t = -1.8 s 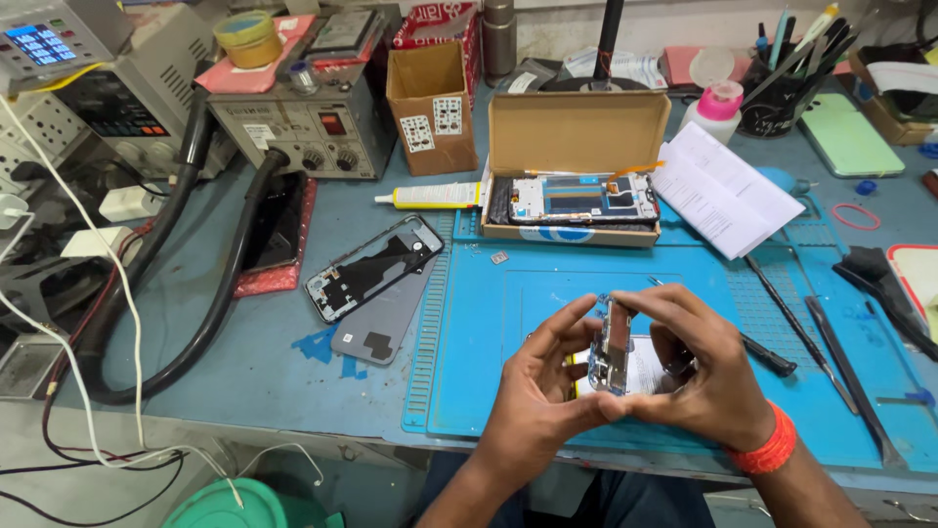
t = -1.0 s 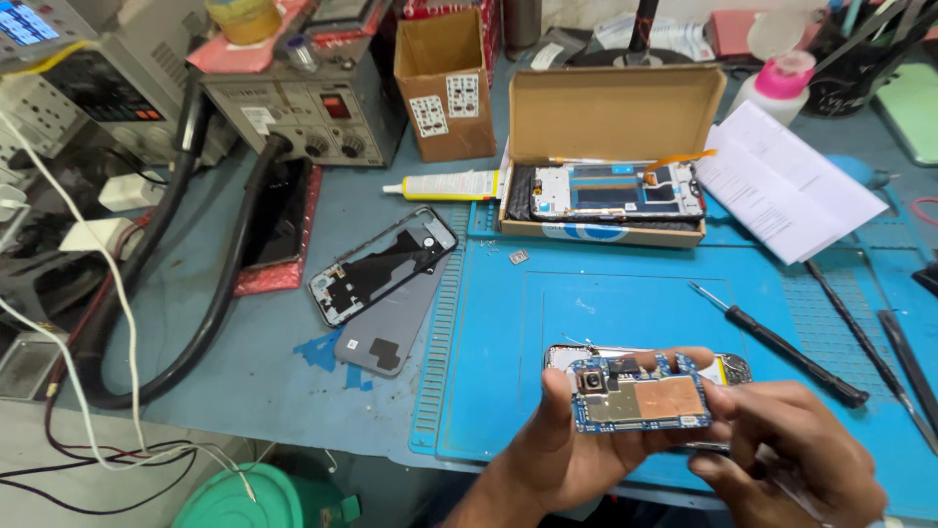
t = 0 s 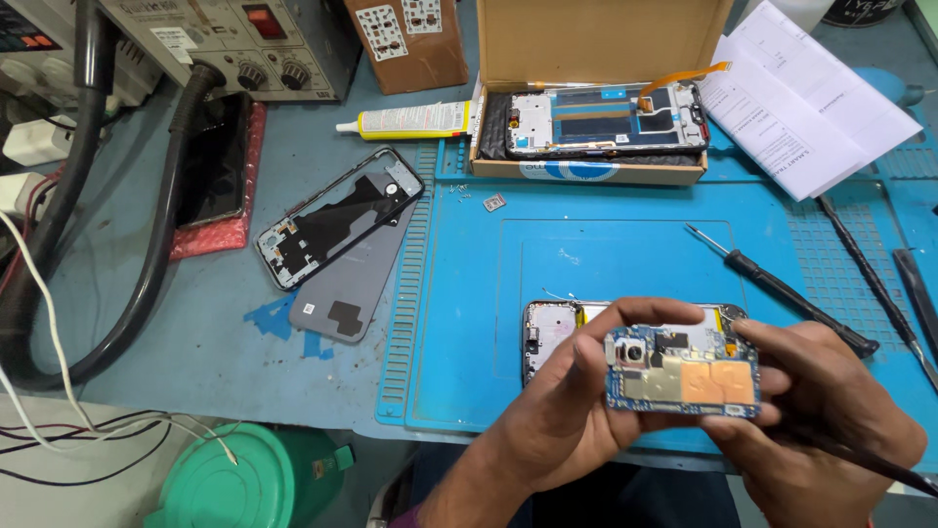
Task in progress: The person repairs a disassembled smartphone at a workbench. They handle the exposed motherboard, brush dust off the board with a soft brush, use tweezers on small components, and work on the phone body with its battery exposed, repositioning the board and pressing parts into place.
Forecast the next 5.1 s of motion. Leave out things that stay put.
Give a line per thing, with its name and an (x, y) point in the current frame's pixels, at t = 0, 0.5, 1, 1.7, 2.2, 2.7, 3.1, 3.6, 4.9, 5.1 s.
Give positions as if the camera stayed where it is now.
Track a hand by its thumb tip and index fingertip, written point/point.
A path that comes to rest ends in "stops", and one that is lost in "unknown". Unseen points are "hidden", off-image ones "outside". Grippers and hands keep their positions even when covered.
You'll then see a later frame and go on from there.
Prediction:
phone motherboard with copper shield: (682, 373) (625, 312) (598, 320) (590, 323) (592, 322) (594, 341) (598, 336) (585, 328) (501, 286) (507, 293)
black tweezers: (850, 455) (796, 374) (766, 397) (747, 393) (748, 392) (762, 394) (771, 379) (760, 371) (784, 411) (796, 411)
left hand: (576, 335)/(684, 323) (572, 363)/(576, 257) (544, 365)/(536, 259) (532, 375)/(522, 273) (533, 373)/(523, 272) (524, 346)/(528, 317) (513, 338)/(523, 295) (509, 335)/(519, 290) (422, 321)/(424, 303) (435, 330)/(430, 317)
right hand: (691, 406)/(749, 318) (661, 367)/(699, 295) (640, 358)/(684, 283) (635, 361)/(672, 293) (633, 360)/(671, 292) (647, 346)/(657, 343) (659, 340)/(664, 333) (641, 333)/(651, 305) (656, 365)/(675, 328) (663, 366)/(682, 333)

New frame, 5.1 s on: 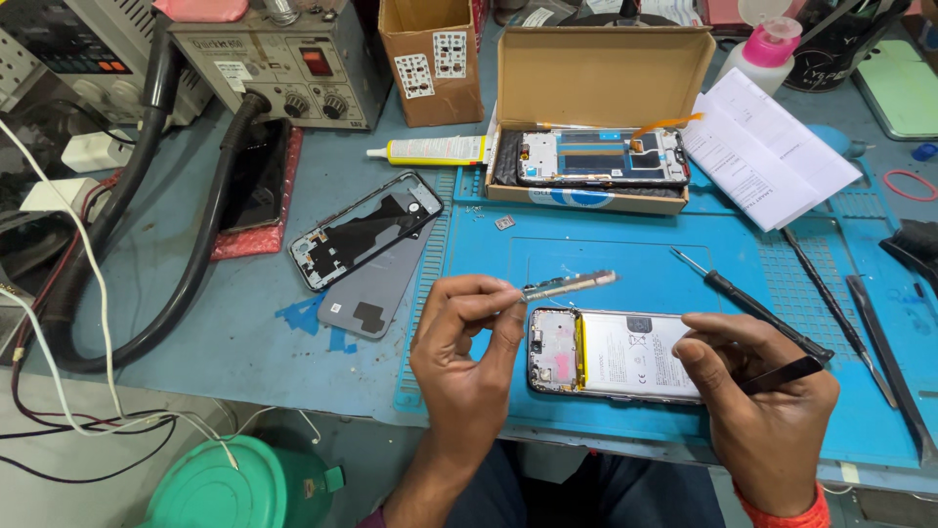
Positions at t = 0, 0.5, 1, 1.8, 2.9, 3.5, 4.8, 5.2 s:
phone motherboard with copper shield: (567, 286) (566, 277) (597, 296) (679, 371) stops
black tweezers: (780, 375) (785, 376) (779, 375) (821, 388) (616, 403) (609, 390) (833, 386) (832, 386)
left hand: (520, 308)/(517, 299) (520, 299)/(517, 293) (551, 324)/(550, 312) (586, 385)/(595, 366) (493, 362)/(502, 348) (498, 367)/(507, 353) (443, 275)/(439, 254) (424, 268)/(430, 256)
right hand: (683, 345)/(696, 322) (689, 345)/(701, 320) (688, 347)/(697, 325) outside/(822, 382) (570, 399)/(582, 378) (570, 387)/(584, 375) (778, 367)/(792, 359) (777, 364)/(791, 360)

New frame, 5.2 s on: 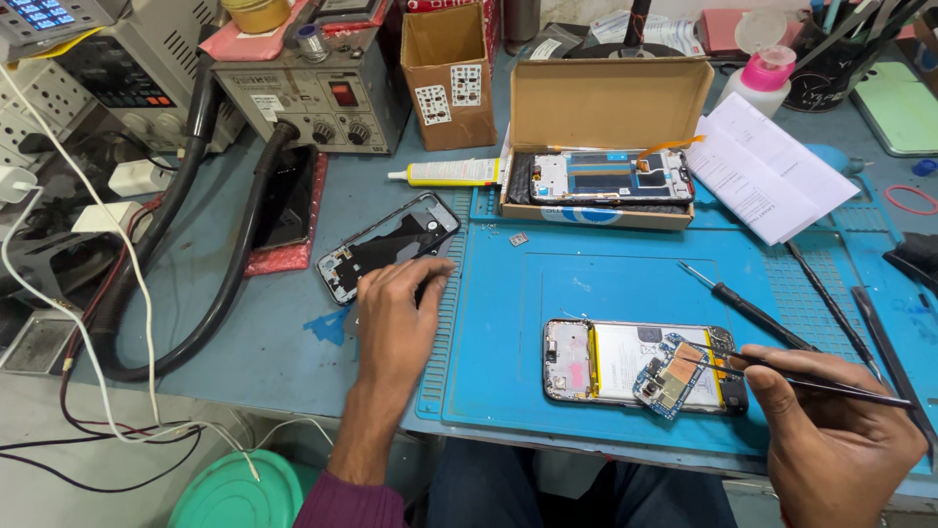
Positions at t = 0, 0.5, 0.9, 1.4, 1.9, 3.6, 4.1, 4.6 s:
phone motherboard with copper shield: (670, 375) (670, 375) (670, 375) (670, 375) (670, 375) (615, 364) hidden hidden
black tweezers: (800, 378) (843, 387) (874, 304) (812, 320) stops
black cleaning brush: (917, 267) (917, 267) (917, 267) (917, 267) outside (882, 211) outside outside
left hand: (442, 278)/(447, 268) (576, 412)/(566, 311) (591, 442)/(587, 315) (597, 437)/(594, 324) (618, 429)/(616, 305) (626, 358)/(645, 325) unknown
right hand: (753, 361)/(766, 357) (839, 375)/(836, 354) (875, 307)/(885, 268) (858, 314)/(872, 288) outside (851, 215)/(817, 221) outside/(896, 31) (877, 0)/(896, 4)

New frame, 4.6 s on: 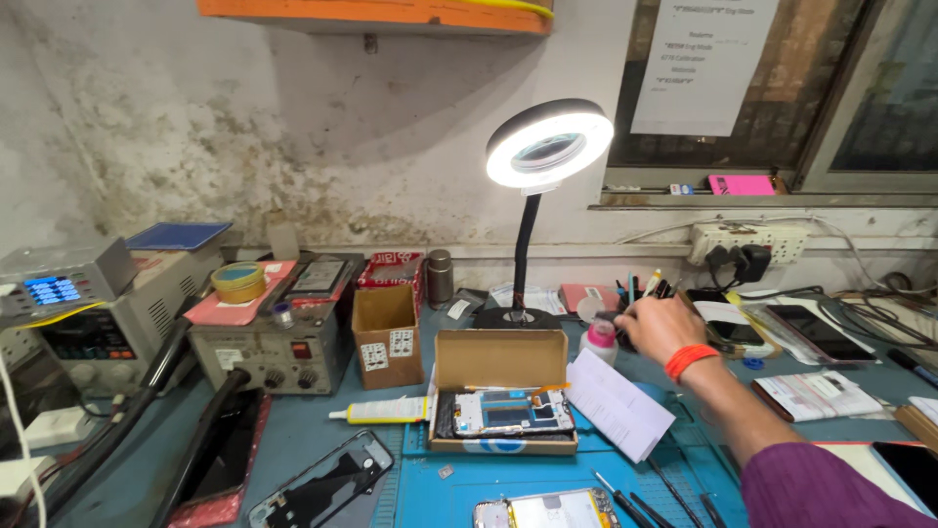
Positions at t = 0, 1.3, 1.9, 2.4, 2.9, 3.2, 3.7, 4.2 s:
black cleaning brush: (623, 323) outside outside outside outside outside outside outside
right hand: (618, 323)/(630, 323) outside outside outside outside outside outside outside

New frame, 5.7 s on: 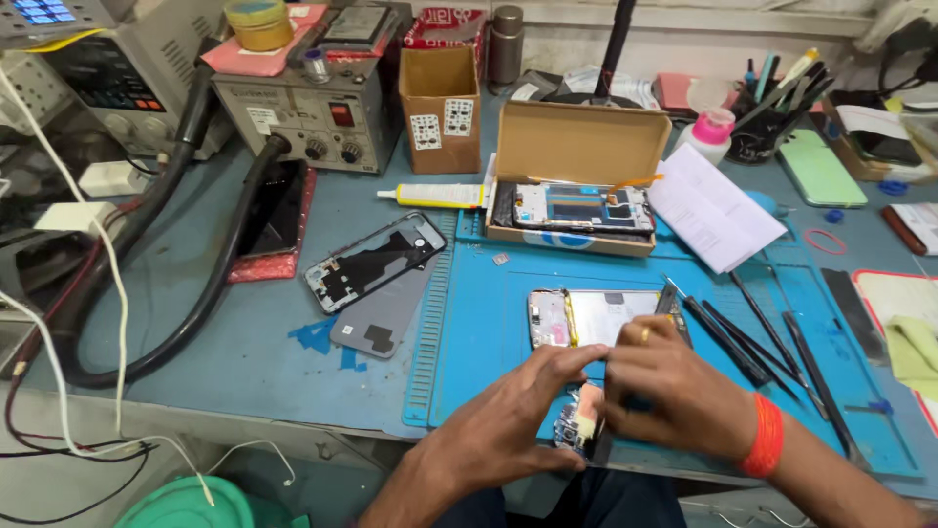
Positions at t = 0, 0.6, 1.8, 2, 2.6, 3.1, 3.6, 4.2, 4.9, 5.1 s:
phone motherboard with copper shield: (580, 418) (588, 422) (586, 431) (589, 435) (589, 431) (588, 429) (592, 430) (589, 425) (597, 432) (596, 427)
black cleaning brush: (630, 381) (651, 344) (627, 396) (643, 361) (653, 354) (635, 392) (634, 409) (631, 407) (663, 354) (648, 384)
left hand: (575, 473)/(602, 350) (584, 475)/(612, 351) (584, 484)/(609, 361) (584, 486)/(607, 364) (584, 480)/(609, 359) (587, 485)/(613, 363) (591, 486)/(616, 361) stops
right hand: (620, 389)/(638, 380) (620, 382)/(637, 375) (613, 401)/(634, 392) (611, 388)/(639, 386) (616, 389)/(639, 387) (609, 407)/(633, 403) (623, 403)/(647, 395) (615, 414)/(639, 405) (625, 398)/(646, 394) (621, 407)/(645, 398)

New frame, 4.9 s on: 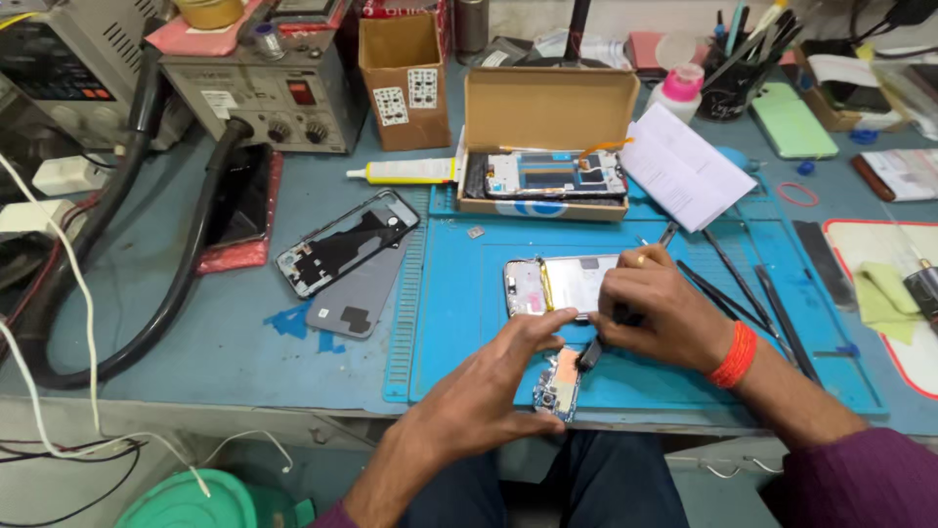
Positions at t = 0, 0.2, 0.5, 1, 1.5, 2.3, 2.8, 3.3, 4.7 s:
black cleaning brush: (623, 305) (608, 336) (618, 318) (606, 358) (603, 365) (608, 335) (613, 343) (718, 337) (600, 338)
left hand: (558, 435)/(573, 312) (560, 434)/(574, 311) (561, 432)/(576, 310) (564, 434)/(578, 313) (560, 437)/(575, 315) (563, 435)/(577, 314) (566, 438)/(580, 317) (569, 446)/(582, 366) (567, 441)/(562, 409)
right hand: (589, 351)/(607, 345) (584, 360)/(606, 349) (590, 349)/(610, 341) (586, 367)/(609, 358) (587, 370)/(612, 360) (593, 344)/(612, 335) (595, 351)/(615, 344) (660, 328)/(668, 315) (570, 344)/(585, 331)

